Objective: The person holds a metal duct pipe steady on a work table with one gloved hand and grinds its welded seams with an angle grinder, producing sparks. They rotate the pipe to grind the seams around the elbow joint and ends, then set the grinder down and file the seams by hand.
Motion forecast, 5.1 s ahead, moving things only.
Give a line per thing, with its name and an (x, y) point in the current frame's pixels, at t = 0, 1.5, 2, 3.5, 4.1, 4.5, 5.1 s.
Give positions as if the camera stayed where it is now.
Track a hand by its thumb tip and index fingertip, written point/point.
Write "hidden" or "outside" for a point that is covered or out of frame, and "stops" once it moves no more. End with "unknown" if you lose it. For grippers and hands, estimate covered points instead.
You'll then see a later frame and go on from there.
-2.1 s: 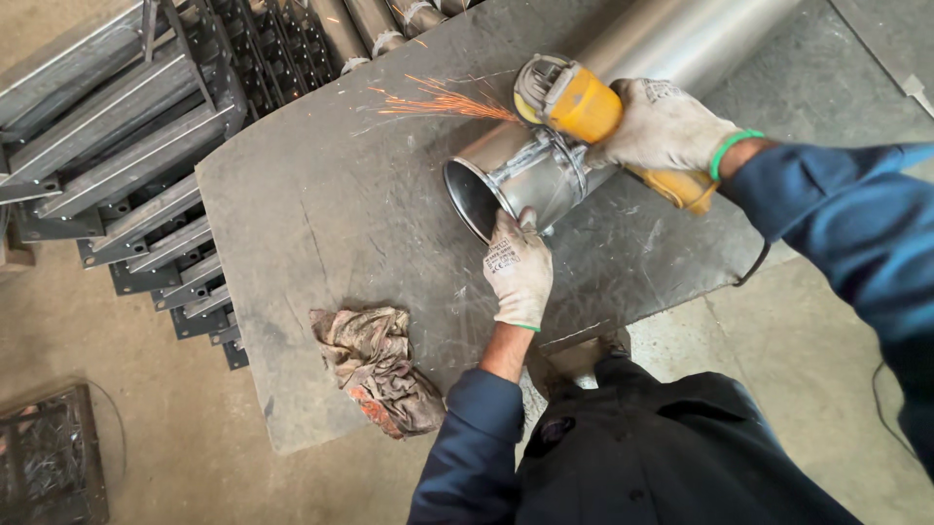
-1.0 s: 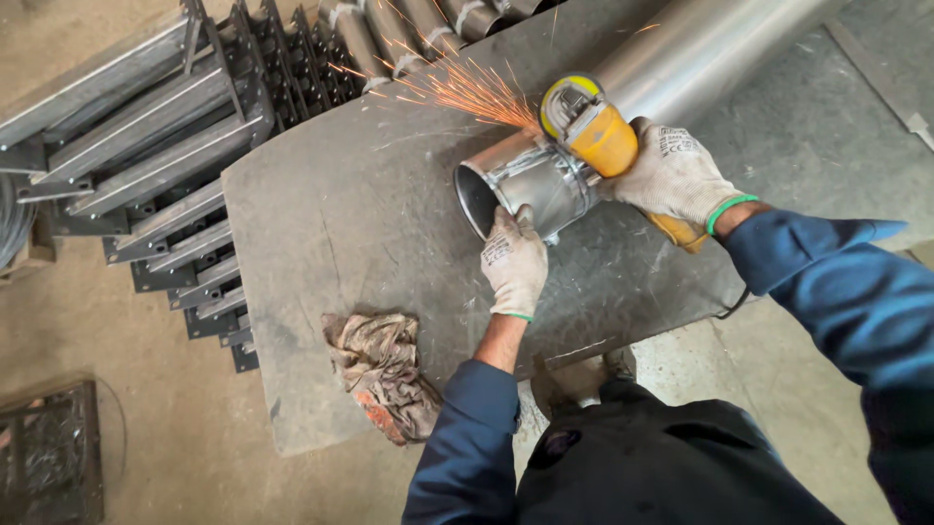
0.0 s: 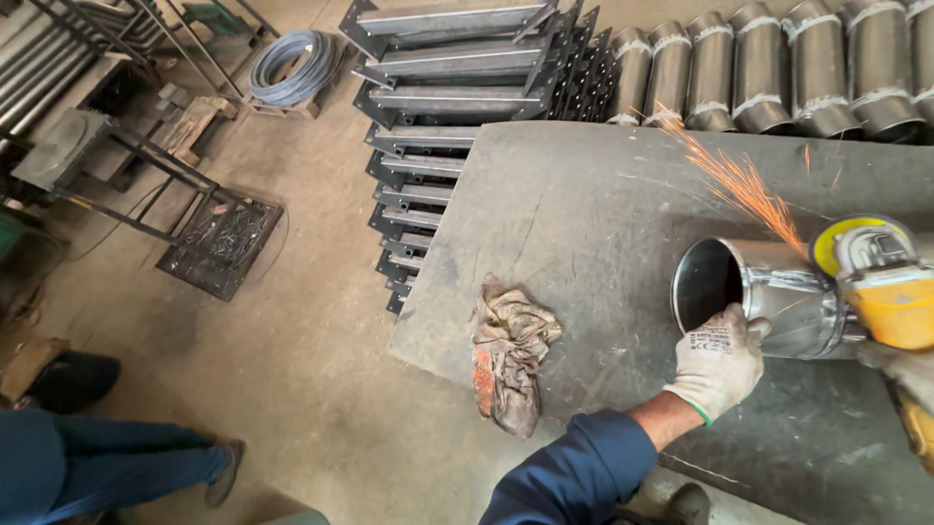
yellow angle grinder: (897, 309) (844, 311) (831, 298) (823, 292) (892, 308) (895, 310) (881, 306)
steel duct pipe with welded elbow: (795, 299) outside outside outside outside outside outside
left hand: (762, 326)/(744, 327) (742, 353)/(729, 343) (742, 350)/(734, 348) (737, 351)/(724, 340) (742, 343)/(723, 335) (747, 340)/(726, 330) (737, 334)/(715, 322)
right hand: (855, 337)/(887, 320) (870, 373)/(866, 288) (864, 355)/(861, 282) (851, 349)/(866, 280) (866, 362)/(903, 323) (864, 360)/(906, 325) (842, 352)/(895, 320)

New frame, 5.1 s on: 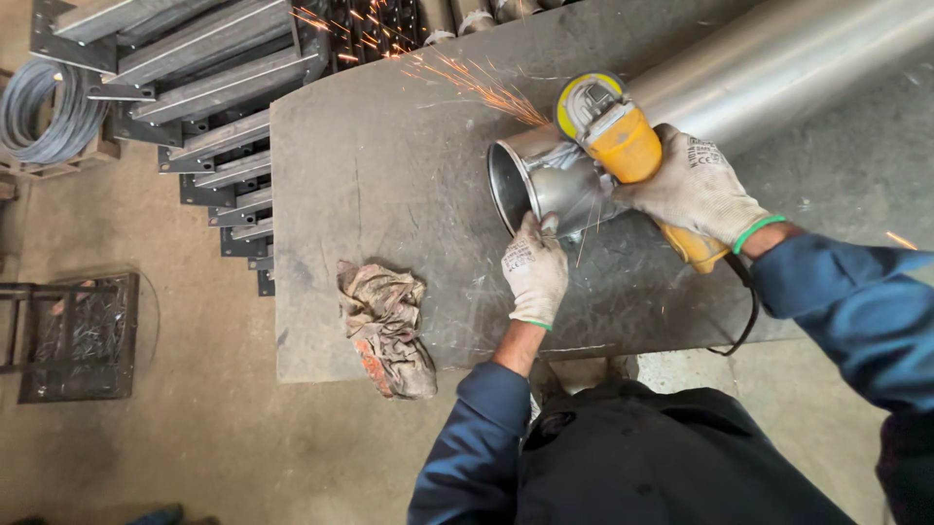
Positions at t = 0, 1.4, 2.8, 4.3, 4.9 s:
yellow angle grinder: (628, 149) (651, 158) (670, 180) (666, 172) (665, 172)
steel duct pipe with welded elbow: (737, 80) (732, 83) (713, 85) (715, 80) (719, 76)
left hand: (550, 220)/(535, 216) (543, 213)/(539, 210) (530, 179)/(516, 185) (527, 182)/(509, 179) (522, 175)/(504, 178)
right hand: (612, 204)/(645, 155) (637, 201)/(681, 155) (654, 230)/(698, 182) (647, 224)/(690, 179) (645, 226)/(688, 180)

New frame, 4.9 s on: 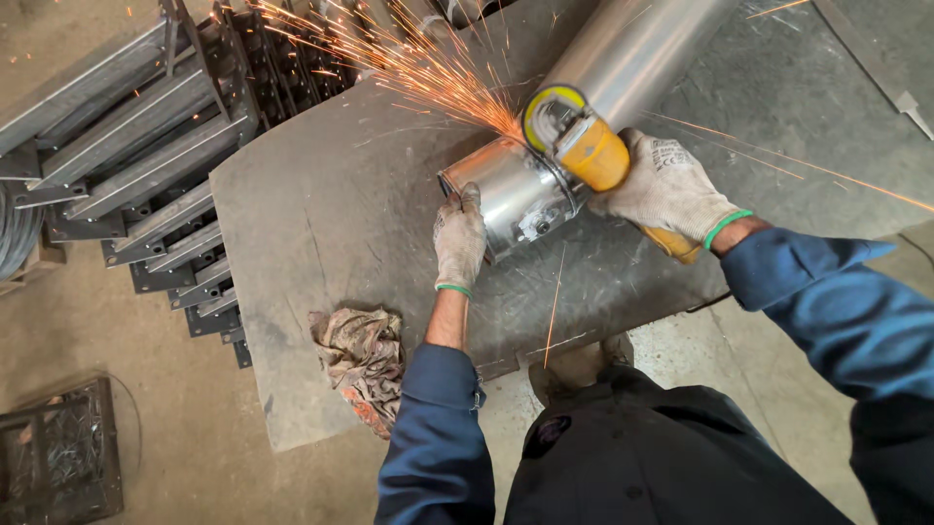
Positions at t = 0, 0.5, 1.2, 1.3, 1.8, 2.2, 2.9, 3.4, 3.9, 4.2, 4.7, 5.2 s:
yellow angle grinder: (595, 155) (580, 154) (629, 147) (644, 150) (637, 187) (595, 174) (575, 154) (567, 143) (573, 157) (576, 161) (619, 234) (586, 239)
steel duct pipe with welded elbow: (625, 58) (633, 35) (621, 39) (617, 36) (573, 57) (567, 55) (567, 55) (570, 55) (565, 55) (565, 52) (571, 61) (552, 100)
left hand: (468, 187)/(454, 194) (464, 188)/(454, 198) (476, 212)/(461, 215) (477, 217)/(462, 219) (417, 207)/(433, 215) (418, 206)/(435, 213) (415, 205)/(434, 213) (415, 205)/(431, 213) (405, 201)/(421, 210) (402, 197)/(421, 208) (417, 204)/(432, 214) (434, 217)/(433, 214)
right hand: (590, 208)/(619, 157) (577, 201)/(603, 153) (618, 195)/(642, 149) (633, 198)/(656, 149) (632, 233)/(649, 176) (596, 221)/(613, 167) (572, 203)/(592, 147) (569, 198)/(587, 141) (574, 204)/(584, 148) (578, 207)/(588, 149) (614, 280)/(626, 226) (581, 287)/(601, 235)

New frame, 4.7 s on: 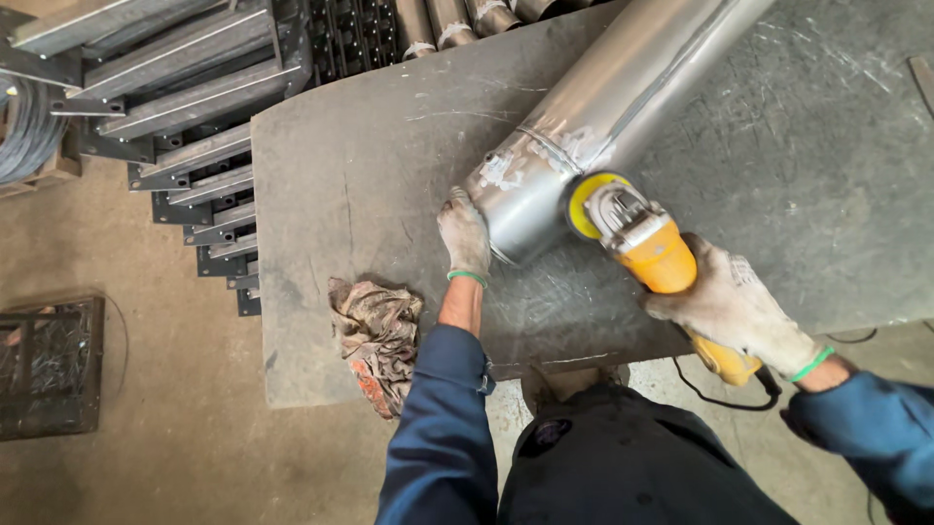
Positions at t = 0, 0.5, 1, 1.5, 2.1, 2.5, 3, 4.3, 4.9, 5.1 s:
yellow angle grinder: (660, 258) (625, 257) (619, 254) (620, 265) (631, 245) (629, 233) (662, 214) (599, 145) (617, 244) (604, 234)
steel duct pipe with welded elbow: (639, 76) (612, 111) (608, 111) (614, 87) (637, 63) (638, 61) (642, 63) (647, 48) (618, 85) (609, 85)
left hand: (456, 189)/(467, 201) (470, 204)/(468, 201) (459, 193)/(470, 202) (447, 184)/(461, 200) (449, 178)/(463, 198) (448, 178)/(468, 194) (446, 180)/(461, 198) (467, 195)/(468, 191) (458, 189)/(474, 203) (457, 191)/(477, 206)
right hand: (647, 302)/(668, 251) (612, 302)/(640, 255) (605, 298)/(633, 249) (604, 299)/(627, 249) (618, 286)/(634, 242) (623, 282)/(634, 245) (648, 263)/(667, 219) (594, 198)/(628, 144) (600, 276)/(641, 231) (593, 271)/(634, 226)

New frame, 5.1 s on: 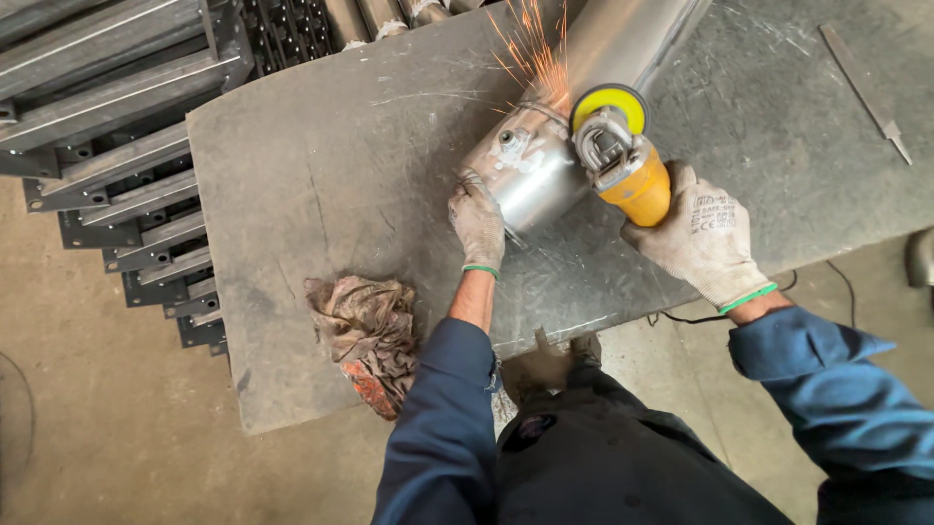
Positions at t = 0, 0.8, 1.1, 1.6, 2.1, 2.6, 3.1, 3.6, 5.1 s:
yellow angle grinder: (638, 190) (583, 106) (644, 105) (852, 201) (929, 204) (713, 215) (645, 195) (680, 200) (604, 153)
steel duct pipe with welded elbow: (616, 47) (626, 54) (645, 34) (625, 79) (658, 96) (636, 65) (629, 71) (620, 61) (654, 39)
left hand: (465, 168)/(479, 185) (487, 185)/(493, 197) (481, 194)/(479, 191) (451, 244)/(471, 263) (413, 225)/(424, 221) (444, 203)/(461, 195) (444, 201)/(462, 190) (457, 185)/(461, 186) (473, 191)/(478, 196)
right hand: (631, 227)/(666, 179) (598, 155)/(625, 107) (636, 162)/(664, 124) (816, 233)/(813, 205) (878, 248)/(874, 219) (705, 260)/(710, 214) (648, 242)/(654, 194) (676, 244)/(687, 194) (609, 196)/(628, 143)

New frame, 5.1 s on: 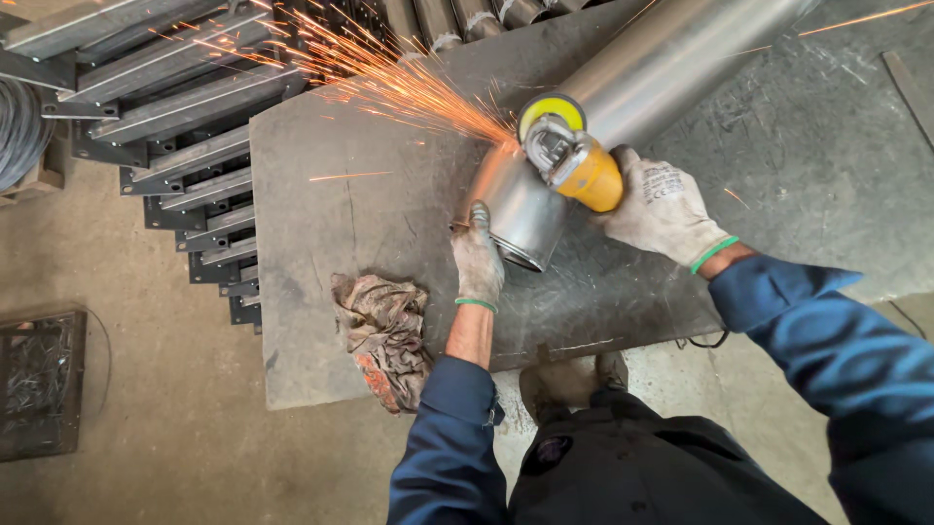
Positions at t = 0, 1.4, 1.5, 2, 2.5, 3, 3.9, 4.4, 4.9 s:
yellow angle grinder: (593, 176) (581, 154) (580, 155) (586, 158) (572, 164) (581, 159) (569, 155) (569, 164) (588, 166)
steel duct pipe with welded elbow: (657, 70) (656, 79) (655, 79) (653, 75) (655, 81) (655, 80) (648, 82) (645, 91) (662, 87)
left hand: (477, 203)/(485, 207) (465, 206)/(471, 212) (464, 206)/(471, 208) (458, 205)/(471, 211) (463, 206)/(474, 205) (463, 206)/(476, 207) (450, 203)/(467, 206) (460, 209)/(476, 216) (471, 202)/(484, 209)
right hand: (594, 217)/(617, 168) (578, 207)/(602, 161) (576, 205)/(599, 161) (581, 207)/(601, 160) (574, 213)/(590, 163) (577, 211)/(597, 160) (565, 204)/(590, 157) (569, 214)/(590, 168) (587, 209)/(608, 164)

